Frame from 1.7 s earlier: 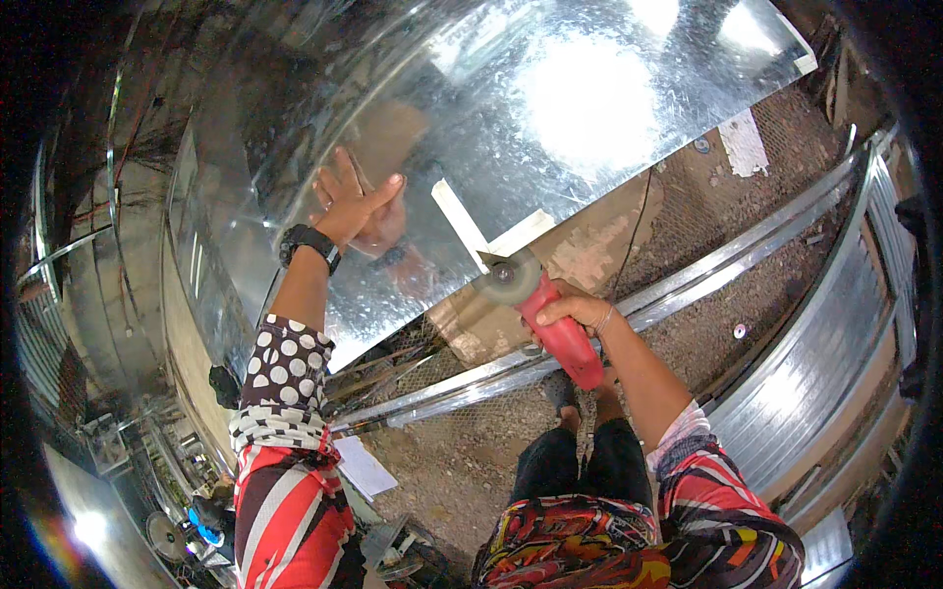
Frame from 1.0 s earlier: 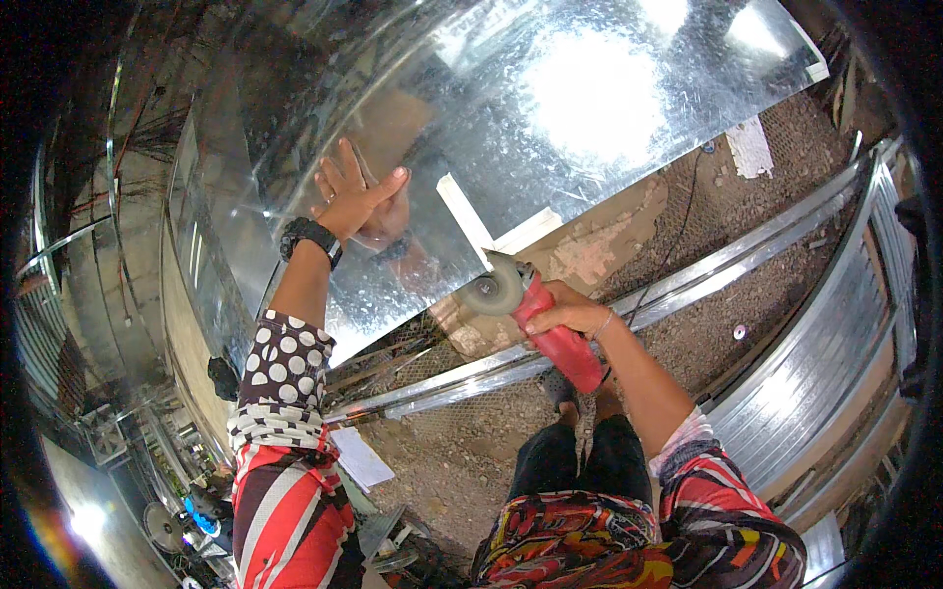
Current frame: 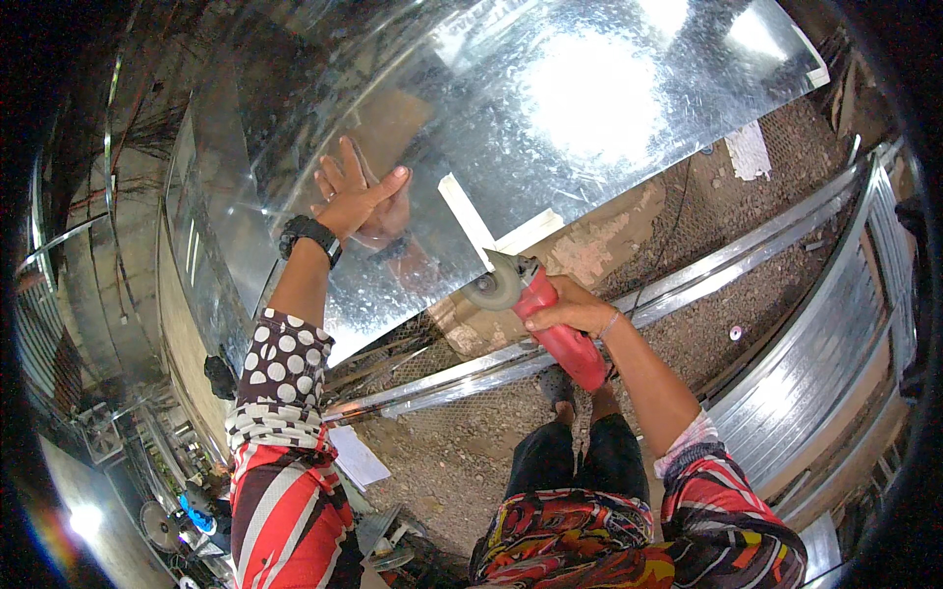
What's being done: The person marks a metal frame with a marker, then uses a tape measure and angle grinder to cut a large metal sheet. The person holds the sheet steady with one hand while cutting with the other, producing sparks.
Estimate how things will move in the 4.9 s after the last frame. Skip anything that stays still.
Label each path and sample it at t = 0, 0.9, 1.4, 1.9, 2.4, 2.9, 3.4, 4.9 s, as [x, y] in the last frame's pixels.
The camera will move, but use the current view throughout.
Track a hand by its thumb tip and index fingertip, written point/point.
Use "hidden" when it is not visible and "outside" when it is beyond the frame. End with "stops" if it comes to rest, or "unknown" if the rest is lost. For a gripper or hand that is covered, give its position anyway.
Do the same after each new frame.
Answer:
red angle grinder: [545, 320] [583, 331] [605, 293] [588, 276] [582, 270] [575, 270] [605, 287] [589, 349]
right hand: [530, 325]/[522, 304] [576, 358]/[578, 322] [614, 336]/[632, 271] [606, 323]/[619, 251] [605, 321]/[616, 249] [596, 320]/[611, 253] [622, 334]/[641, 262] [589, 337]/[573, 333]

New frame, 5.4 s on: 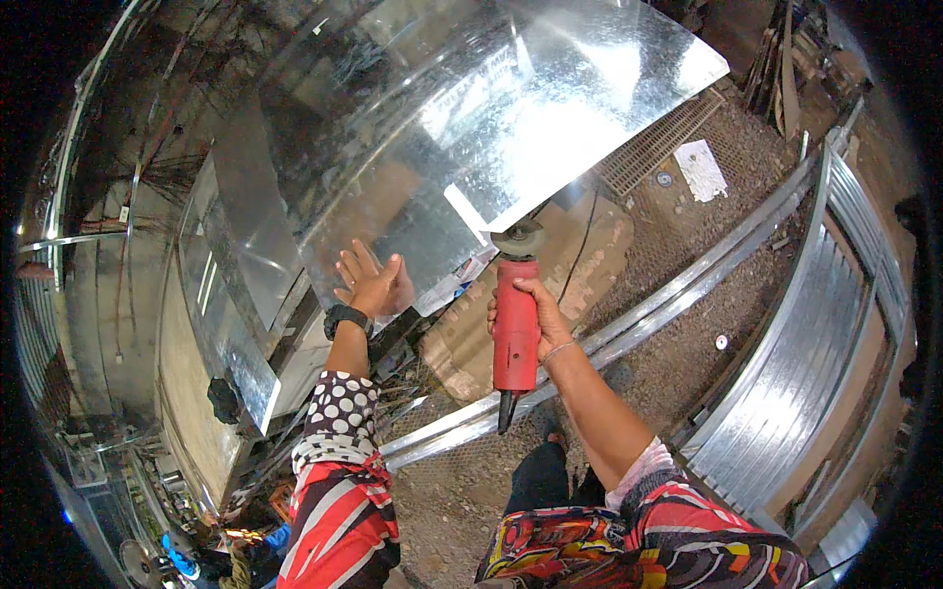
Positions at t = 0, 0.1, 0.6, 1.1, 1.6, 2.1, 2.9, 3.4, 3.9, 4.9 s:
red angle grinder: [516, 309] [514, 308] [502, 305] [497, 308] [504, 309] [488, 301] [496, 339] [519, 340] [645, 364] [784, 349]
right hand: [517, 282]/[498, 294] [514, 281]/[495, 293] [506, 270]/[484, 286] [505, 268]/[482, 284] [512, 298]/[505, 282] [515, 286]/[504, 274] [532, 275]/[512, 271] [558, 269]/[534, 269] [656, 337]/[639, 340] [798, 330]/[779, 329]

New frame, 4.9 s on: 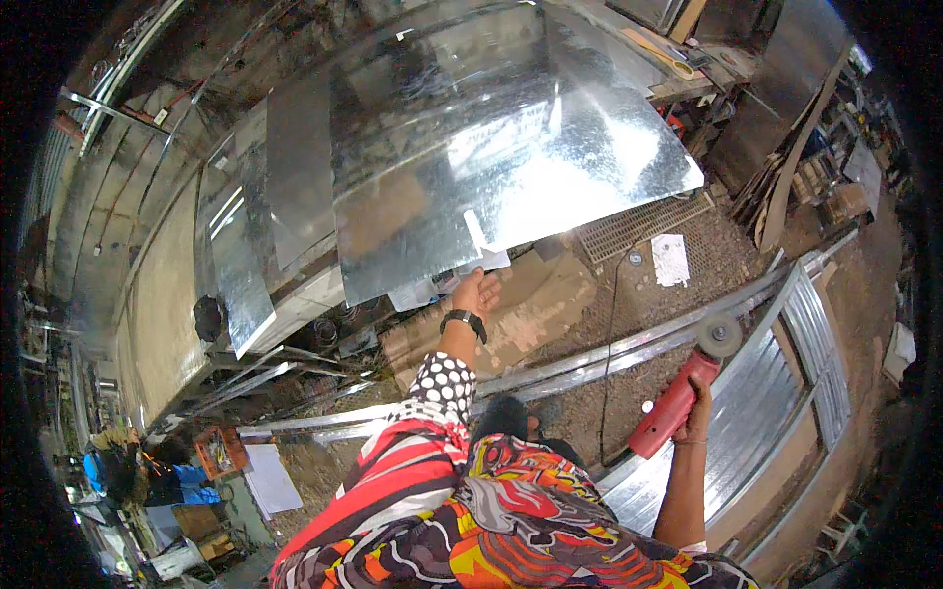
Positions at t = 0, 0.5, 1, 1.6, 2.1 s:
red angle grinder: [684, 389] [697, 340] [712, 236] [715, 118] [657, 81]
left hand: [480, 271]/[486, 272] [651, 421]/[659, 360] [672, 304]/[699, 256] [728, 165]/[713, 149] [637, 154]/[612, 135]
right hand: [696, 375]/[683, 375] [708, 324]/[694, 326] [714, 225]/[708, 232] [708, 108]/[705, 123] [655, 90]/[659, 86]

